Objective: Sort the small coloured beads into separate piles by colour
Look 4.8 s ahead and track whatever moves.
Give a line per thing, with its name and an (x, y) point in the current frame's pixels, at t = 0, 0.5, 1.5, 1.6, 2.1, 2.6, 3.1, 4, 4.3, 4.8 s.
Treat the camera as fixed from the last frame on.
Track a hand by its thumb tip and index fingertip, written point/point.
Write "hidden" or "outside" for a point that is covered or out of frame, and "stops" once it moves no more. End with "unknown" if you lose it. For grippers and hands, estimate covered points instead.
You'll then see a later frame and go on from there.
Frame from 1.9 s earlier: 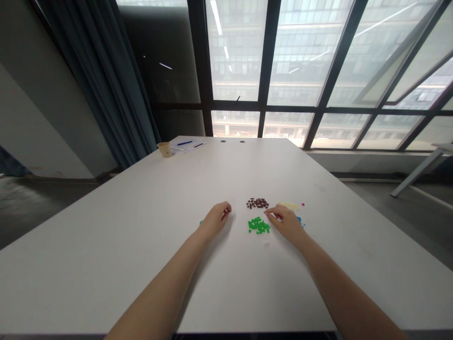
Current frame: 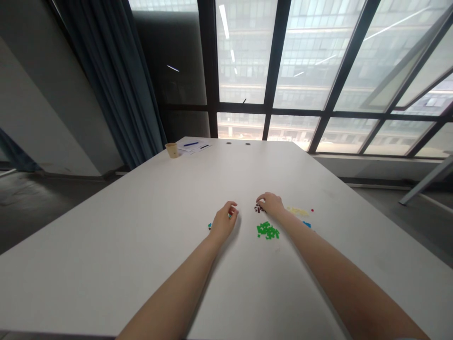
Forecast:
pale peach bead: hidden hidden hidden hidden (234, 212) (251, 217) (258, 224) (287, 215) (318, 247) (317, 247)
left hand: (237, 212)/(238, 206) (223, 207)/(226, 204) (225, 215)/(231, 213) (225, 217)/(231, 214) (232, 215)/(232, 207) (249, 217)/(244, 203) (254, 221)/(252, 210) (253, 220)/(251, 212) (250, 218)/(248, 211) (225, 205)/(226, 204)
right hand: (260, 201)/(257, 202) (267, 200)/(264, 201) (277, 216)/(276, 220) (277, 217)/(276, 221) (276, 218)/(275, 222) (271, 221)/(267, 224) (268, 222)/(263, 220) (289, 220)/(286, 221) (320, 246)/(317, 248) (314, 237)/(311, 244)

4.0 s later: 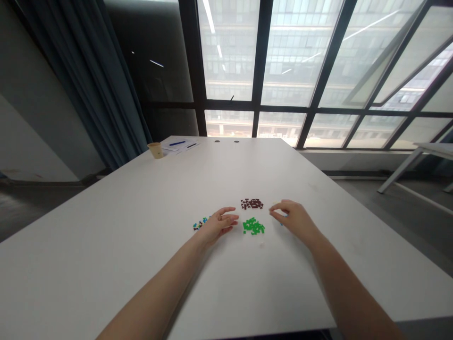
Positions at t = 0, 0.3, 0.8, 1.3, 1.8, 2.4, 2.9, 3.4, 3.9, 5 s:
pale peach bead: (270, 211) (300, 239) (299, 240) (297, 240) (297, 240) (297, 240) hidden hidden hidden hidden
pale peach bead: hidden hidden hidden hidden hidden hidden (211, 218) (234, 214) (241, 220) (294, 222)
left hand: (236, 218)/(235, 210) (234, 217)/(233, 210) (209, 205)/(211, 203) (210, 218)/(213, 218) (209, 221)/(209, 224) (206, 226)/(209, 226) (208, 222)/(210, 222) (232, 217)/(235, 215) (239, 221)/(239, 215) (246, 224)/(242, 214)
right hand: (272, 215)/(269, 216) (302, 238)/(299, 240) (295, 231)/(293, 237) (249, 236)/(257, 248) (254, 235)/(265, 248) (256, 236)/(265, 249) (256, 236)/(265, 249) (256, 235)/(265, 249) (257, 232)/(261, 243) (294, 223)/(291, 224)

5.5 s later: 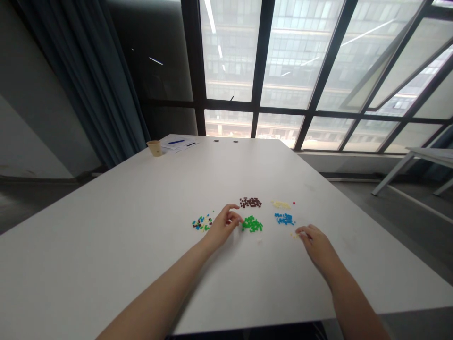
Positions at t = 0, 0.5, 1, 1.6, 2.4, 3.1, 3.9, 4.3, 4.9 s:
blue bead: hidden hidden hidden hidden (215, 210) (229, 209) (247, 229) (295, 216) hidden
left hand: (240, 217)/(239, 209) (199, 215)/(206, 213) (207, 217)/(211, 219) (207, 217)/(210, 217) (216, 212)/(216, 211) (230, 210)/(228, 209) (249, 229)/(248, 224) (242, 220)/(241, 218) (199, 198)/(202, 197)
right hand: (301, 233)/(296, 234) (278, 226)/(276, 232) (247, 238)/(246, 243) (253, 238)/(250, 243) (254, 239)/(251, 243) (253, 238)/(250, 243) (255, 228)/(250, 228) (296, 216)/(296, 216) (298, 203)/(298, 214)

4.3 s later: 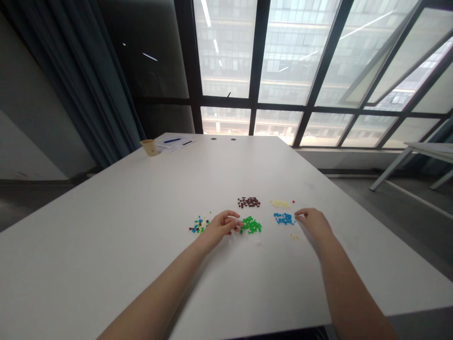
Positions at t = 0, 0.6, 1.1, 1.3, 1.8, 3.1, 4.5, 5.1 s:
small light-coloured bead: hidden hidden hidden (212, 214) (240, 224) (244, 232) hidden hidden
left hand: (240, 221)/(239, 219) (196, 199)/(199, 197) (211, 213)/(216, 215) (212, 212)/(215, 214) (237, 220)/(236, 214) (245, 234)/(245, 222) (201, 205)/(206, 204) (198, 224)/(204, 222)
right hand: (296, 215)/(295, 215) (298, 202)/(298, 213) (291, 206)/(293, 218) (289, 206)/(293, 219) (287, 207)/(292, 221) (249, 235)/(243, 232) (270, 214)/(264, 213) (270, 216)/(266, 214)

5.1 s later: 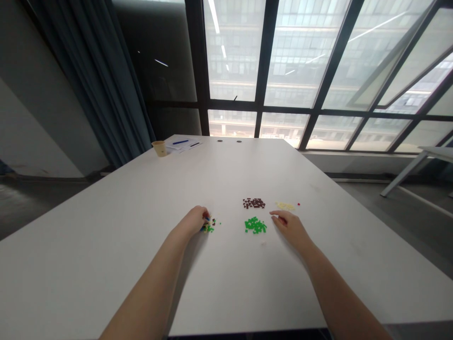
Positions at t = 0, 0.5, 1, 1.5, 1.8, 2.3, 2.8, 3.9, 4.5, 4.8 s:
blue bead: hidden hidden hidden (215, 214) (228, 212) (239, 220) (246, 228) (293, 218) hidden hidden
left hand: (204, 222)/(209, 221) (205, 220)/(208, 219) (206, 219)/(211, 218) (213, 215)/(213, 215) (227, 215)/(224, 215) (239, 224)/(241, 219) (245, 227)/(246, 228) (240, 218)/(241, 216) (207, 212)/(210, 213) (205, 211)/(208, 213)
right hand: (275, 217)/(270, 215) (273, 218)/(269, 217) (274, 219)/(268, 219) (273, 220)/(268, 219) (272, 221)/(267, 220) (271, 219)/(265, 218) (253, 234)/(246, 226) (292, 219)/(285, 217) (281, 219)/(279, 223) (280, 220)/(277, 223)

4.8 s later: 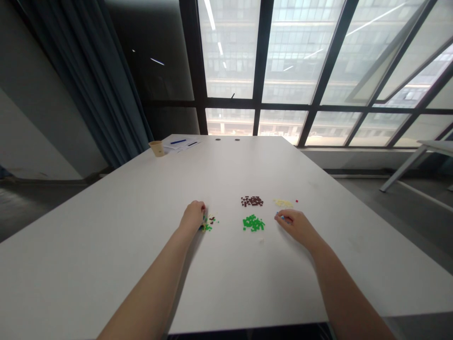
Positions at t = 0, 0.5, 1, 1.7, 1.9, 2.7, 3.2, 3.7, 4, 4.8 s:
pale yellow bead: hidden (235, 210) (243, 219) (248, 230) (250, 230) (289, 222) (292, 207) hidden hidden hidden
left hand: (203, 210)/(206, 212) (234, 212)/(234, 208) (242, 219)/(237, 208) (251, 231)/(250, 215) (250, 231)/(250, 213) (244, 222)/(241, 208) (206, 196)/(207, 194) (204, 207)/(206, 207) (204, 207)/(206, 207) (201, 216)/(206, 216)
right hand: (278, 217)/(275, 221) (271, 221)/(268, 225) (268, 222)/(265, 227) (251, 234)/(244, 229) (252, 232)/(246, 229) (290, 225)/(290, 222) (293, 209)/(295, 221) (293, 222)/(296, 232) (293, 221)/(296, 231) (293, 219)/(288, 221)

